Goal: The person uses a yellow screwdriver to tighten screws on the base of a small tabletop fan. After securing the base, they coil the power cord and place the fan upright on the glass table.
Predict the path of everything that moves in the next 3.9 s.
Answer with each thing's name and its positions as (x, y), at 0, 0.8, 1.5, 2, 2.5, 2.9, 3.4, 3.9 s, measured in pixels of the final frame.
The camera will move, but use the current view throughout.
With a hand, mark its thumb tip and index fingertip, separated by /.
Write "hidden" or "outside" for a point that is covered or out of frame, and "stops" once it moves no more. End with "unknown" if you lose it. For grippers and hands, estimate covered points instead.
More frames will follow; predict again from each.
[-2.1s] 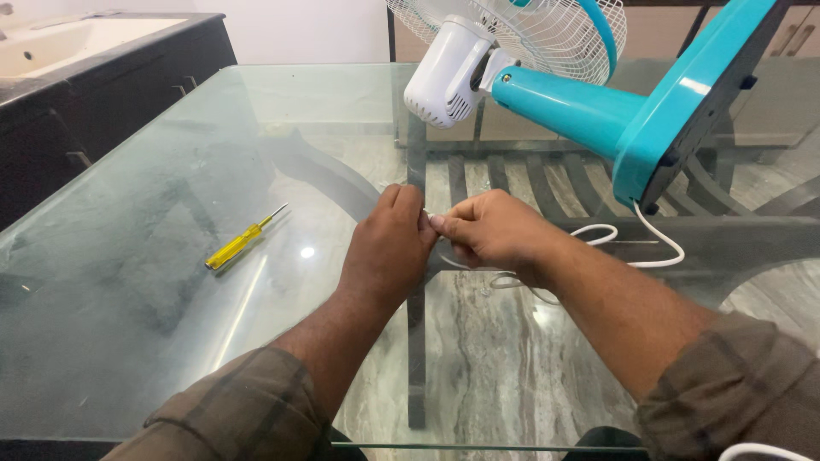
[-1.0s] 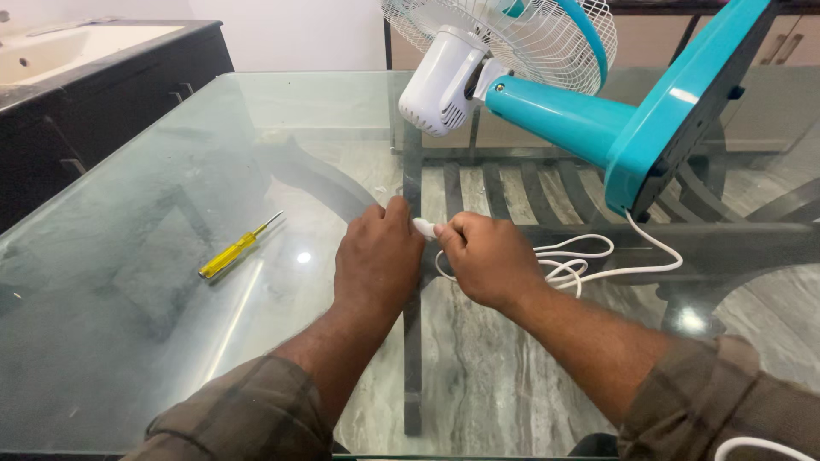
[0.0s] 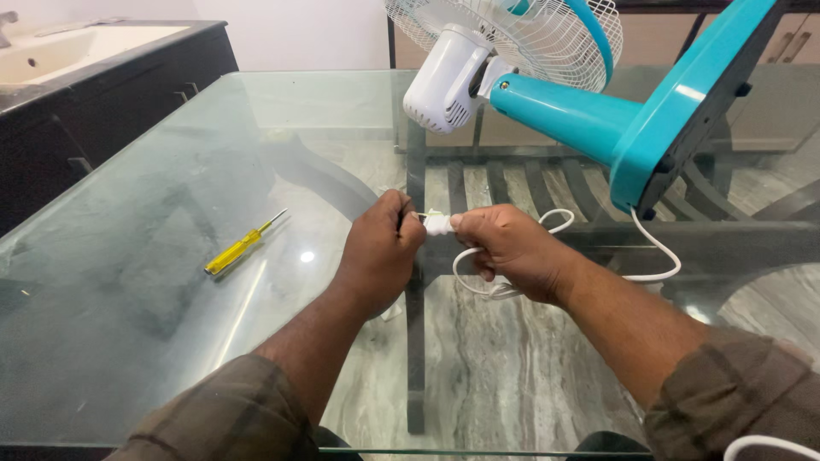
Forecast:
white power cord with plug: (502, 282) (565, 244) (543, 263) (535, 285) (584, 261) (586, 256) (502, 227) (519, 222)
thin rubber band: (419, 214) (425, 224) (430, 232) (430, 225) hidden hidden hidden hidden
left hand: (414, 217)/(409, 224) (429, 237)/(424, 241) (425, 229)/(428, 239) (416, 226)/(409, 233) (376, 232)/(343, 221) (452, 242)/(444, 228) (288, 209)/(289, 214) (428, 212)/(435, 216)
right hand: (455, 217)/(465, 245) (457, 277)/(484, 283) (461, 245)/(447, 242) (471, 230)/(456, 233) (466, 248)/(470, 253) (455, 250)/(469, 253) (521, 243)/(521, 232) (500, 153)/(506, 189)

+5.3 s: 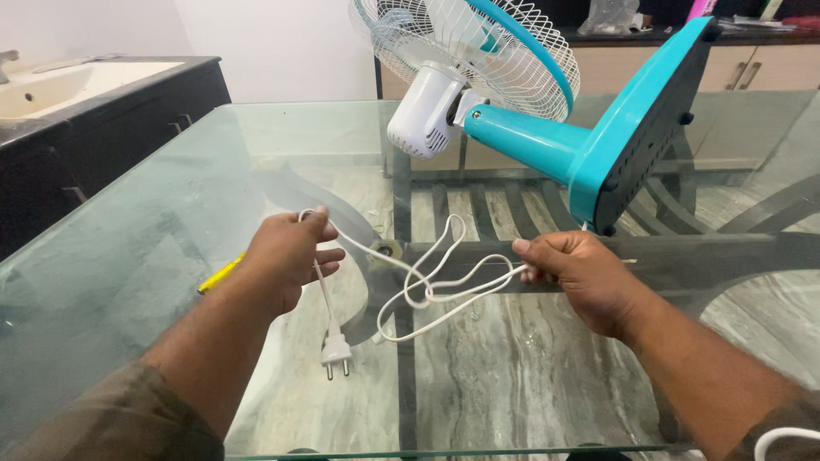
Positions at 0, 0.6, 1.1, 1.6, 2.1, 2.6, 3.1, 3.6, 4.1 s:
white power cord with plug: (429, 284) (460, 278) (448, 209) (410, 241) (394, 255) (445, 263) (449, 263) (468, 271) (460, 278)
left hand: (323, 208)/(330, 221) (435, 303)/(443, 278) (361, 133)/(365, 167) (180, 161)/(200, 164) (312, 116)/(328, 136) (431, 271)/(426, 199) (359, 292)/(372, 281) (426, 228)/(449, 233) (444, 214)/(466, 228)
right hand: (524, 238)/(535, 275) (528, 238)/(514, 262) (618, 229)/(645, 247) (696, 234)/(710, 239) (506, 249)/(543, 204) (521, 219)/(486, 227) (558, 230)/(529, 239) (526, 206)/(499, 224) (458, 209)/(440, 249)

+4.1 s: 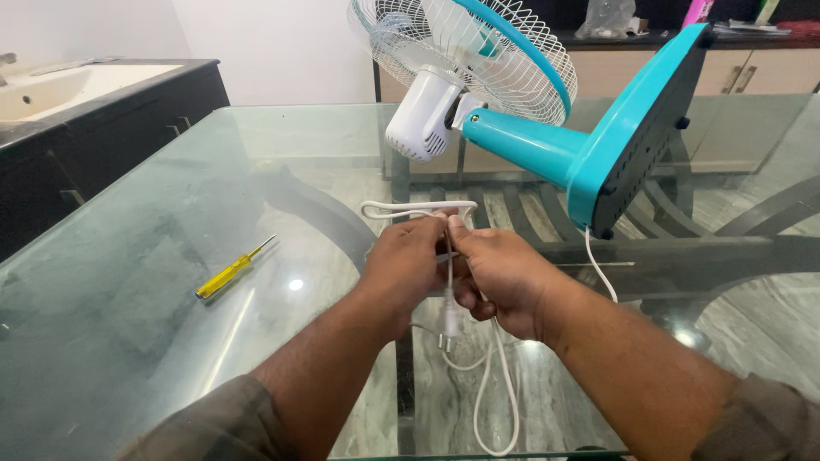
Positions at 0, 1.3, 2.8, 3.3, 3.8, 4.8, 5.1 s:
white power cord with plug: (455, 282) (423, 258) (415, 265) (431, 289) (449, 272) (371, 237) (364, 249)
left hand: (439, 218)/(460, 232) (342, 193)/(381, 208) (297, 190)/(325, 217) (380, 181)/(409, 215) (425, 187)/(451, 223) (289, 201)/(295, 205) (277, 201)/(287, 204)
right hand: (453, 213)/(435, 253) (424, 252)/(431, 291) (563, 148)/(524, 185) (456, 207)/(435, 210) (444, 218)/(416, 205) (480, 240)/(475, 270) (527, 214)/(524, 229)

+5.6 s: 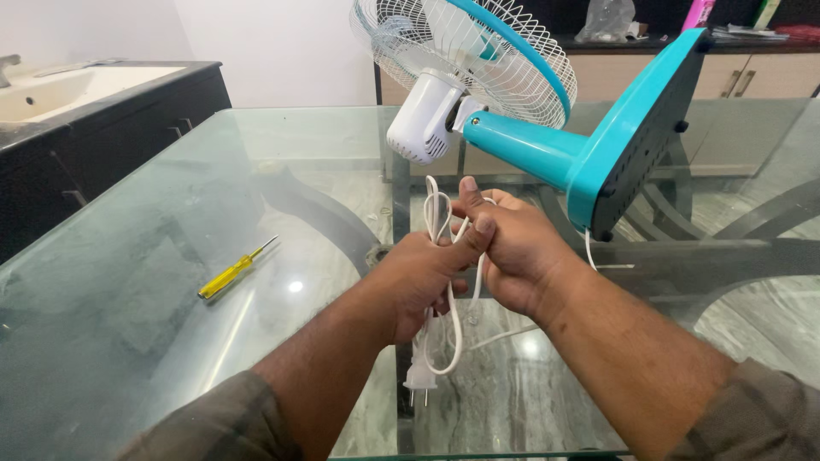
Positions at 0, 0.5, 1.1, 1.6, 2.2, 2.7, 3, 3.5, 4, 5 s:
white power cord with plug: (446, 282) (422, 269) (421, 251) (410, 259) (412, 280) (470, 300) (465, 298) (461, 303) (461, 302) (411, 282)
left hand: (482, 218)/(468, 263) (412, 207)/(434, 231) (404, 193)/(437, 211) (381, 218)/(412, 231) (422, 240)/(424, 262) (478, 259)/(491, 304) (473, 264)/(477, 297) (475, 258)/(482, 293) (476, 247)/(483, 291) (435, 259)/(431, 281)
right hand: (473, 186)/(461, 207) (446, 210)/(429, 233) (431, 249)/(426, 285) (443, 249)/(436, 295) (463, 221)/(454, 241) (502, 214)/(484, 236) (542, 213)/(501, 241) (493, 220)/(468, 222) (501, 210)/(473, 241) (465, 250)/(454, 242)

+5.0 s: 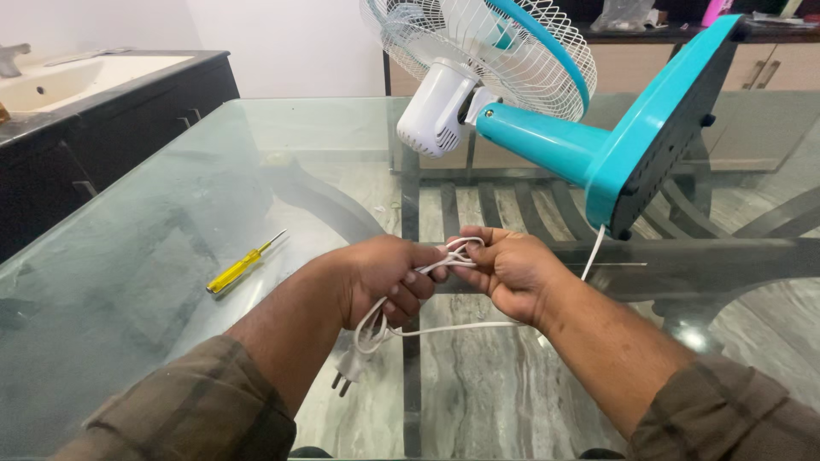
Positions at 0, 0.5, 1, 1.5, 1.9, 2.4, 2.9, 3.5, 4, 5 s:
white power cord with plug: (416, 275) (402, 272) (354, 257) (356, 247) (363, 244) (389, 238) (433, 225) (442, 220) (435, 215) (464, 245)
thin rubber band: (386, 211) (386, 211) (386, 211) (384, 211) (412, 213) (468, 207) (482, 211) (511, 179) (529, 165) (488, 184)
left hand: (441, 252)/(437, 275) (418, 238)/(416, 267) (348, 212)/(347, 230) (348, 214)/(351, 231) (359, 211)/(358, 229) (407, 201)/(420, 222) (478, 199)/(467, 223) (467, 188)/(454, 207) (453, 171)/(448, 204) (471, 226)/(459, 260)
right hand: (472, 244)/(461, 235) (463, 233)/(456, 222) (438, 237)/(437, 220) (416, 237)/(397, 216) (424, 224)/(413, 215) (472, 201)/(473, 196) (482, 212)/(481, 202) (538, 155)/(537, 161) (519, 151)/(505, 144) (474, 268)/(486, 227)

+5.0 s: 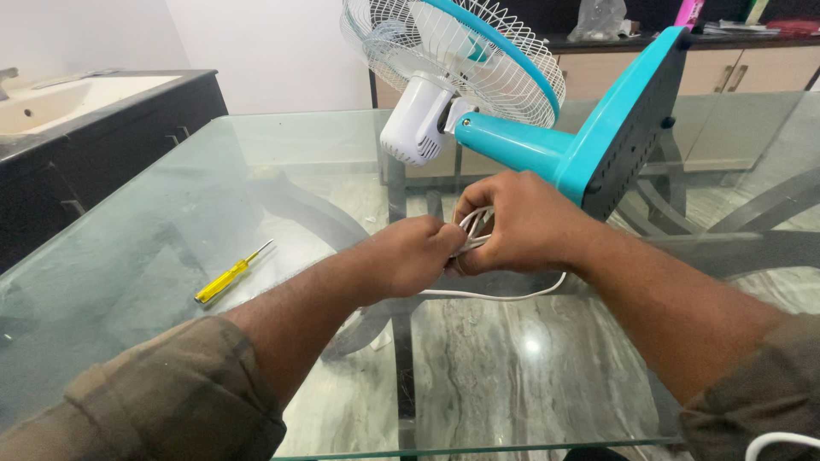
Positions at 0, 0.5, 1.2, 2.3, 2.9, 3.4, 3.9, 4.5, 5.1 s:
white power cord with plug: (448, 250) (436, 223) (449, 232) (448, 233) (446, 215) (450, 237) (459, 265) (452, 247) (452, 288)
thin rubber band: (463, 192) (443, 201) hidden (494, 192) (502, 194) (484, 194) (472, 246) (451, 227) (458, 282)
left hand: (455, 232)/(446, 265) (437, 190)/(440, 211) (493, 186)/(478, 224) (458, 195)/(463, 230) (460, 187)/(467, 204) (466, 225)/(474, 205) (468, 270)/(479, 286) (467, 234)/(471, 222) (458, 264)/(445, 235)
right hand: (459, 272)/(469, 232) (449, 204)/(451, 209) (455, 219)/(454, 224) (536, 151)/(541, 184) (508, 177)/(500, 173) (477, 175)/(471, 188) (473, 216)/(476, 225) (493, 227)/(493, 223) (467, 266)/(468, 264)

